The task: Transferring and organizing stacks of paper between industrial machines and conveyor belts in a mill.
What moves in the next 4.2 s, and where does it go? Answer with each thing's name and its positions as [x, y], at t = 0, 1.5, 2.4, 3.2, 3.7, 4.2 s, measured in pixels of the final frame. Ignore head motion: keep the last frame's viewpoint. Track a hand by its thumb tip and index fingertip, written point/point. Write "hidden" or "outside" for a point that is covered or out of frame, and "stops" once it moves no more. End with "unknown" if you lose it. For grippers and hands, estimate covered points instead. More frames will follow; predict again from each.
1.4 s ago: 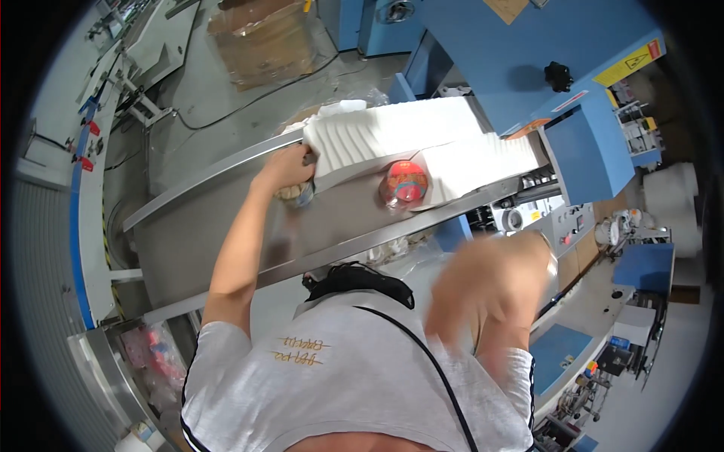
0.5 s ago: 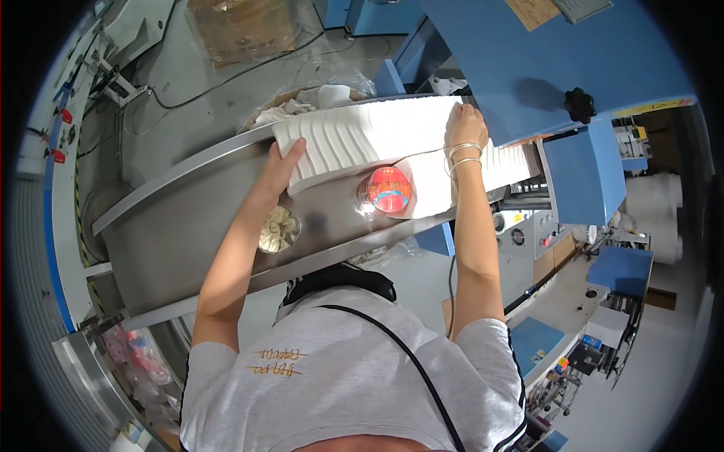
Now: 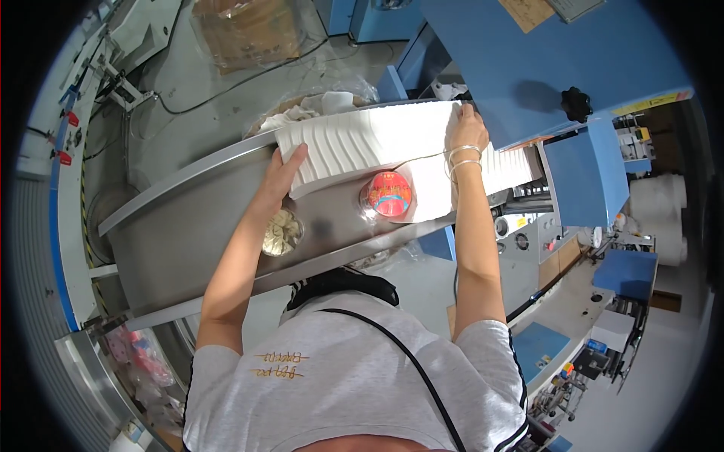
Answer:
long stack of white paper napkins: [371, 140] [180, 217] [244, 195] [251, 191] [248, 191] [158, 233]
left hand: [304, 146]/[299, 143] [138, 231]/[147, 221] [194, 230]/[189, 213] [191, 214]/[194, 206] [203, 214]/[199, 200] [131, 279]/[122, 255]
right hand: [463, 113]/[463, 115] [212, 206]/[234, 199] [288, 173]/[313, 148] [301, 161]/[327, 153] [279, 182]/[298, 171] [182, 234]/[191, 205]

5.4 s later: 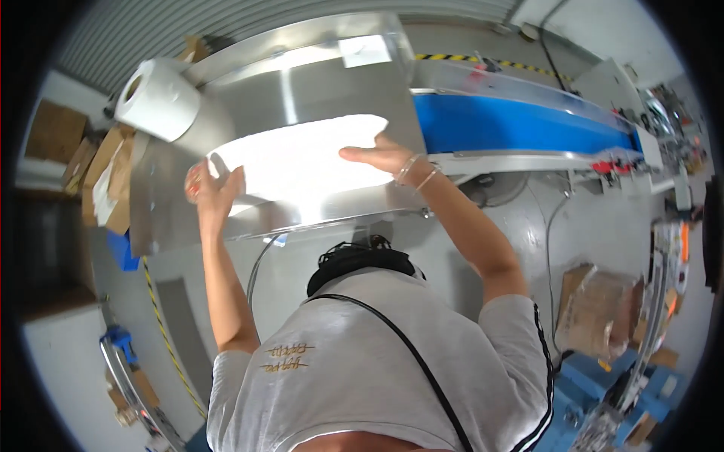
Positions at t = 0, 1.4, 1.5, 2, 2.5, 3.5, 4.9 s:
long stack of white paper napkins: [300, 158] [306, 155] [304, 155] [299, 159] [294, 158] [282, 162] [267, 165]
small white napkin bundle: hidden [407, 142] [412, 144] [511, 118] [511, 118] [511, 118] hidden
small white napkin bundle: hidden hidden hidden [423, 106] [464, 117] [573, 118] [573, 118]
small white napkin bundle: hidden hidden hidden hidden hidden [367, 146] [560, 118]
left hand: [238, 171]/[207, 161] [390, 171]/[386, 152] [384, 167]/[373, 147] [372, 171]/[375, 151] [361, 169]/[355, 146] [353, 173]/[355, 154] [331, 174]/[332, 156]
right hand: [344, 152]/[374, 138] [404, 149]/[395, 133] [415, 134]/[411, 127] [430, 136]/[425, 111] [470, 109]/[482, 109] [410, 139]/[402, 112] [403, 137]/[398, 110]

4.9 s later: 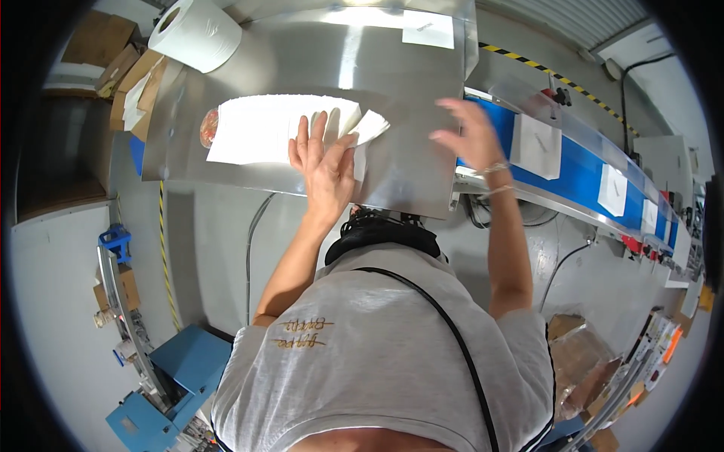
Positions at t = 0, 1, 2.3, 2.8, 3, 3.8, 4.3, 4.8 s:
long stack of white paper napkins: [283, 130] [278, 128] [267, 127] [268, 130] [268, 128] [262, 128] [255, 128] [254, 129]
small white napkin bundle: [371, 127] [645, 205] [645, 205] [645, 205] [645, 205] hidden hidden hidden
small white napkin bundle: hidden [361, 131] [633, 200] [633, 200] [633, 200] [633, 200] hidden hidden
small white napkin bundle: hidden hidden [275, 111] [414, 122] [479, 126] [610, 189] stops
small white napkin bundle: hidden hidden hidden hidden hidden [462, 123] [650, 213] [650, 213]
small white napkin bundle: hidden hidden hidden hidden hidden hidden [253, 135] [490, 125]
left hand: [347, 155]/[353, 137] [345, 154]/[341, 132] [317, 148]/[318, 132] [307, 145]/[297, 124] [307, 146]/[303, 126] [292, 144]/[288, 125] [298, 144]/[285, 123] [287, 145]/[287, 128]
right hand: [439, 136]/[443, 106] [379, 134]/[374, 105] [483, 126]/[499, 111] [447, 118]/[454, 118] [499, 125]/[510, 125] [491, 122]/[495, 122] [338, 130]/[338, 109] [485, 121]/[513, 109]

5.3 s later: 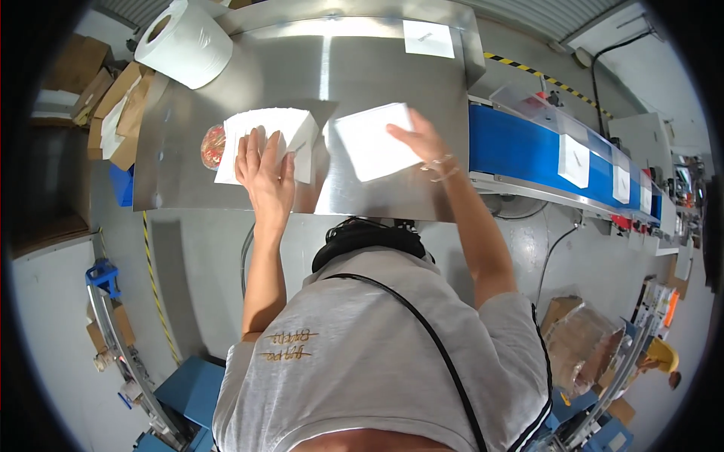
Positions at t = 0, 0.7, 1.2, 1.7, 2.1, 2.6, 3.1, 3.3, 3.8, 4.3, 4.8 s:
long stack of white paper napkins: [268, 142] [260, 141] [255, 146] [252, 138] [253, 141] [245, 135] [331, 138] [414, 150] [421, 142] [427, 145] [404, 129]
small white napkin bundle: [377, 141] [627, 189] [627, 189] [627, 189] [627, 189] [627, 189] hidden hidden hidden hidden hidden
small white napkin bundle: hidden [303, 136] [494, 130] [567, 154] [567, 154] [567, 154] [567, 154] [567, 154] hidden hidden hidden
small white napkin bundle: hidden hidden hidden [285, 136] [481, 127] [614, 181] [614, 181] [614, 181] [614, 181] [614, 181] hidden
small white napkin bundle: hidden hidden hidden hidden hidden [243, 141] [491, 134] [542, 145] [658, 203] stops
small white napkin bundle: hidden hidden hidden hidden hidden hidden hidden hidden [462, 163] [541, 152] [604, 175]
left hand: [290, 157]/[277, 135] [299, 159]/[295, 138] [277, 157]/[273, 139] [288, 158]/[278, 138] [265, 157]/[260, 139] [277, 159]/[268, 142] [303, 156]/[292, 131] [378, 167]/[381, 142] [394, 175]/[404, 158] [378, 162]/[381, 140] [377, 163]/[387, 146]
right hand: [390, 128]/[392, 116] [332, 146]/[329, 115] [499, 127]/[520, 121] [317, 142]/[310, 124] [493, 127]/[507, 127] [306, 145]/[296, 115] [495, 124]/[500, 125] [540, 136]/[557, 137] [426, 167]/[426, 139] [542, 143]/[550, 147] [410, 156]/[408, 124]

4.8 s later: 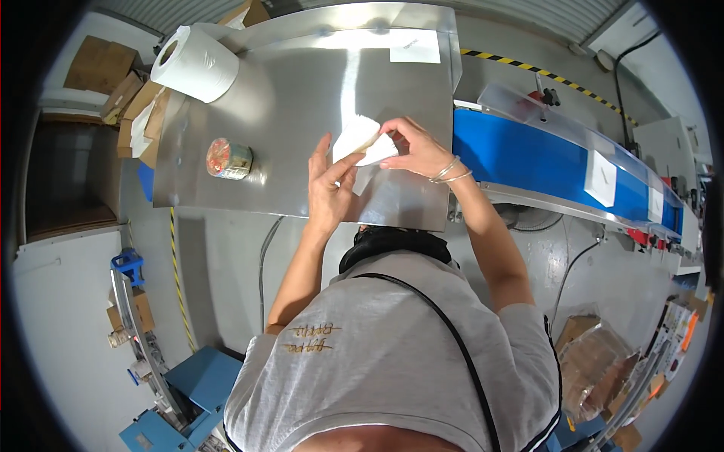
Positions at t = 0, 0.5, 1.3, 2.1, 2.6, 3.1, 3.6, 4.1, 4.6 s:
long stack of white paper napkins: [353, 139] [363, 143] [499, 188] [636, 202] [636, 202] hidden hidden hidden hidden
small white napkin bundle: [380, 149] [489, 149] [636, 196] [636, 196] hidden hidden hidden hidden hidden
left hand: [353, 171]/[359, 154] [335, 159]/[343, 145] [468, 173]/[480, 162] [439, 185]/[445, 178] [453, 170]/[455, 165] [467, 219]/[478, 206] [415, 433]/[428, 440] [398, 450]/[404, 443] outside
right hand: [386, 164]/[384, 132] [500, 140]/[503, 140] [500, 173]/[500, 156] [489, 252]/[489, 255] [392, 295]/[390, 296] [354, 335]/[354, 333] [313, 350]/[312, 347] [292, 363]/[293, 361] [311, 397]/[311, 395]

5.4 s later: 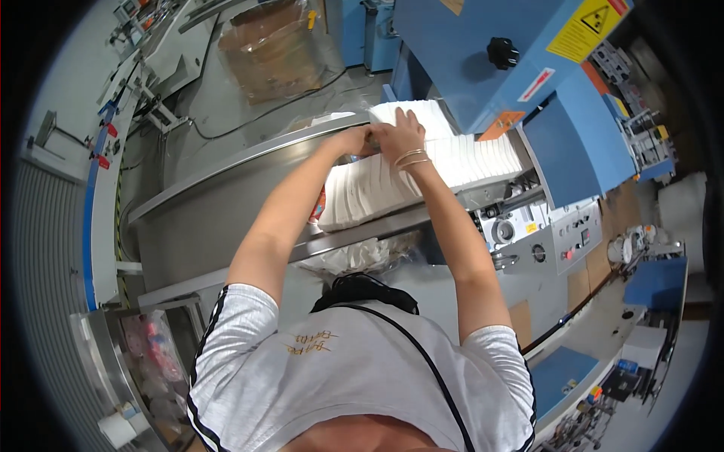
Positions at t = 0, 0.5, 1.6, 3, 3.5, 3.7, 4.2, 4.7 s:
open can with pale filling: [372, 139] [354, 122] [362, 138] [362, 138] [362, 138] hidden hidden hidden
left hand: [371, 156]/[376, 135] [359, 147]/[339, 114] [348, 99]/[346, 99] [377, 253]/[381, 247] [435, 309]/[433, 308] [394, 304]/[390, 307] [373, 310]/[369, 315] [377, 316]/[371, 321]
right hand: [375, 130]/[376, 125] [367, 134]/[373, 134] [419, 329]/[426, 329] [404, 373]/[401, 374] [419, 394]/[415, 394] [435, 388]/[431, 388] [471, 366]/[469, 368] [491, 349]/[487, 351]

